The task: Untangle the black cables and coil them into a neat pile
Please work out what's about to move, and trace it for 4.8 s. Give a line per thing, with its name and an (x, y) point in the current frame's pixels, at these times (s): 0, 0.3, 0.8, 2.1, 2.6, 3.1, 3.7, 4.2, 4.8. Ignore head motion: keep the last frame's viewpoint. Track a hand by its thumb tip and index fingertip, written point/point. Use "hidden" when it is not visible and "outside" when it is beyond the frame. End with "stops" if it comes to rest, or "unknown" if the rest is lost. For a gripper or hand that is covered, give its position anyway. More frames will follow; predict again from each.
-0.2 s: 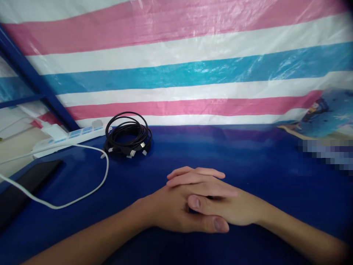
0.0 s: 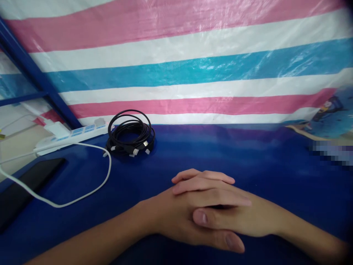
left hand: (238, 251)/(254, 207) (239, 252)/(252, 209) (234, 252)/(251, 209) (199, 176)/(196, 180) (201, 183)/(195, 187) (195, 182)/(192, 188) (192, 181)/(190, 173) (191, 185)/(190, 177) (196, 189)/(193, 181)
right hand: (193, 219)/(171, 196) (195, 226)/(168, 202) (196, 221)/(172, 198) (198, 173)/(187, 168) (193, 176)/(180, 174) (191, 176)/(182, 169) (187, 171)/(196, 186) (188, 174)/(194, 188) (190, 177)/(195, 188)

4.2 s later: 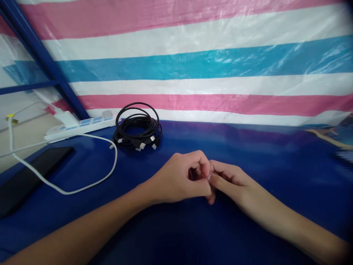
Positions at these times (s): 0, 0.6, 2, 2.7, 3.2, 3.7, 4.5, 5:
black HDMI cable: (137, 122) (137, 122) (137, 122) (136, 123) (196, 147) (196, 154) (211, 150) (215, 138)
left hand: (204, 185)/(204, 177) (211, 191)/(208, 181) (156, 142)/(163, 135) (115, 115)/(113, 116) (349, 154)/(343, 133) (216, 134)/(208, 127) (269, 208)/(273, 211) (275, 204)/(248, 164)
right hand: (201, 173)/(208, 189) (204, 176)/(208, 189) (204, 180)/(201, 186) (206, 188)/(195, 172) (238, 157)/(226, 147) (223, 198)/(207, 155) (267, 130)/(249, 151) (266, 126)/(268, 163)

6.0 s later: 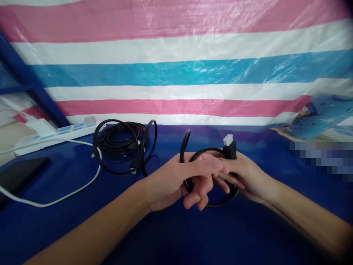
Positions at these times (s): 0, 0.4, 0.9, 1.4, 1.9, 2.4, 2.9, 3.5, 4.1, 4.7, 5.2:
black HDMI cable: (199, 171) (204, 181) (208, 156) (228, 185) (224, 179) (200, 139) (198, 167) (201, 145) (211, 161) (206, 148) (214, 175)
left hand: (221, 162)/(227, 180) (225, 168)/(214, 166) (193, 134)/(201, 142) (229, 175)/(218, 192) (244, 210)/(199, 220) (185, 122)/(180, 143) (208, 140)/(195, 146) (186, 133)/(188, 149) (192, 147)/(174, 155) (199, 152)/(184, 163) (178, 122)/(213, 157)
right hand: (206, 162)/(218, 175) (200, 177)/(192, 179) (213, 142)/(208, 150) (213, 163)/(210, 169) (206, 171)/(199, 158) (210, 152)/(207, 153) (202, 153)/(202, 150) (211, 137)/(205, 149) (212, 150)/(211, 151) (207, 148)/(203, 147) (212, 156)/(209, 157)

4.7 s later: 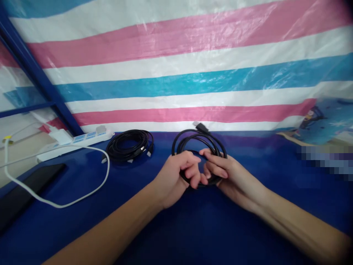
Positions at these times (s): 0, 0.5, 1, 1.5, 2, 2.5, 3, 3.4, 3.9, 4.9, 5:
black HDMI cable: (199, 155) (204, 178) (194, 150) (183, 142) (183, 133) (183, 136) (189, 147) (195, 151) (194, 146) (194, 137) (199, 129)
left hand: (195, 158)/(181, 168) (176, 132)/(206, 163) (169, 118)/(182, 132) (179, 126)/(182, 129) (179, 126)/(179, 127) (178, 128)/(176, 128) (185, 131)/(184, 132) (184, 130)/(183, 132) unknown
right hand: (203, 155)/(200, 154) (207, 162)/(205, 163) (203, 141)/(197, 140) (183, 127)/(182, 127) (185, 127)/(183, 127) (187, 129)/(185, 129) (190, 132)/(187, 131) (194, 133)/(190, 134) (218, 115)/(200, 123) (201, 126)/(199, 125) (205, 125)/(203, 124)

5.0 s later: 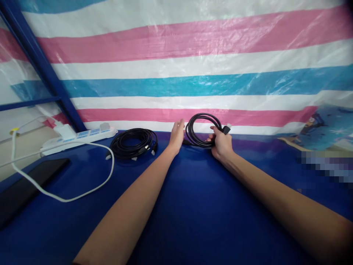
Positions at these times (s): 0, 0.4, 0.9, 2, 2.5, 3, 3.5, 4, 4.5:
black HDMI cable: (204, 131) (201, 143) (203, 161) (196, 150) (230, 142) (232, 145) (231, 147) (234, 143) (234, 143)
left hand: (184, 122)/(187, 124) (186, 120)/(201, 136) (208, 147)/(210, 137) (191, 132)/(193, 131) (187, 130)/(187, 130) (191, 134)/(191, 134) (193, 137)/(191, 136) (153, 150)/(154, 140) (132, 137)/(129, 146)
right hand: (210, 127)/(208, 126) (200, 134)/(197, 135) (194, 144)/(192, 147) (196, 136)/(195, 141) (219, 136)/(220, 135) (216, 139)/(216, 134) (216, 136)/(218, 132) (192, 165)/(186, 159) (194, 164)/(189, 162)

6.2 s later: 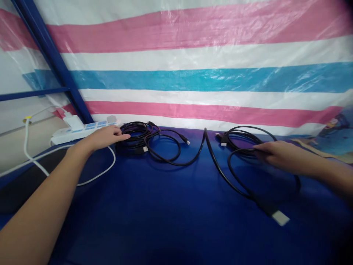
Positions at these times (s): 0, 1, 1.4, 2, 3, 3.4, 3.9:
black HDMI cable: (208, 155) (193, 152) (204, 153) (191, 150) (201, 149) (208, 147) (201, 164)
left hand: (129, 134)/(118, 139) (163, 148)/(161, 150) (200, 149)/(206, 135) (181, 145)/(179, 133) (185, 138)/(184, 153) (205, 156)/(212, 152) (197, 160)/(204, 147)
right hand: (263, 154)/(258, 157) (203, 174)/(207, 184) (198, 202)/(204, 202) (220, 147)/(219, 137) (216, 164)/(210, 159) (211, 151)/(207, 153) (221, 158)/(212, 154)

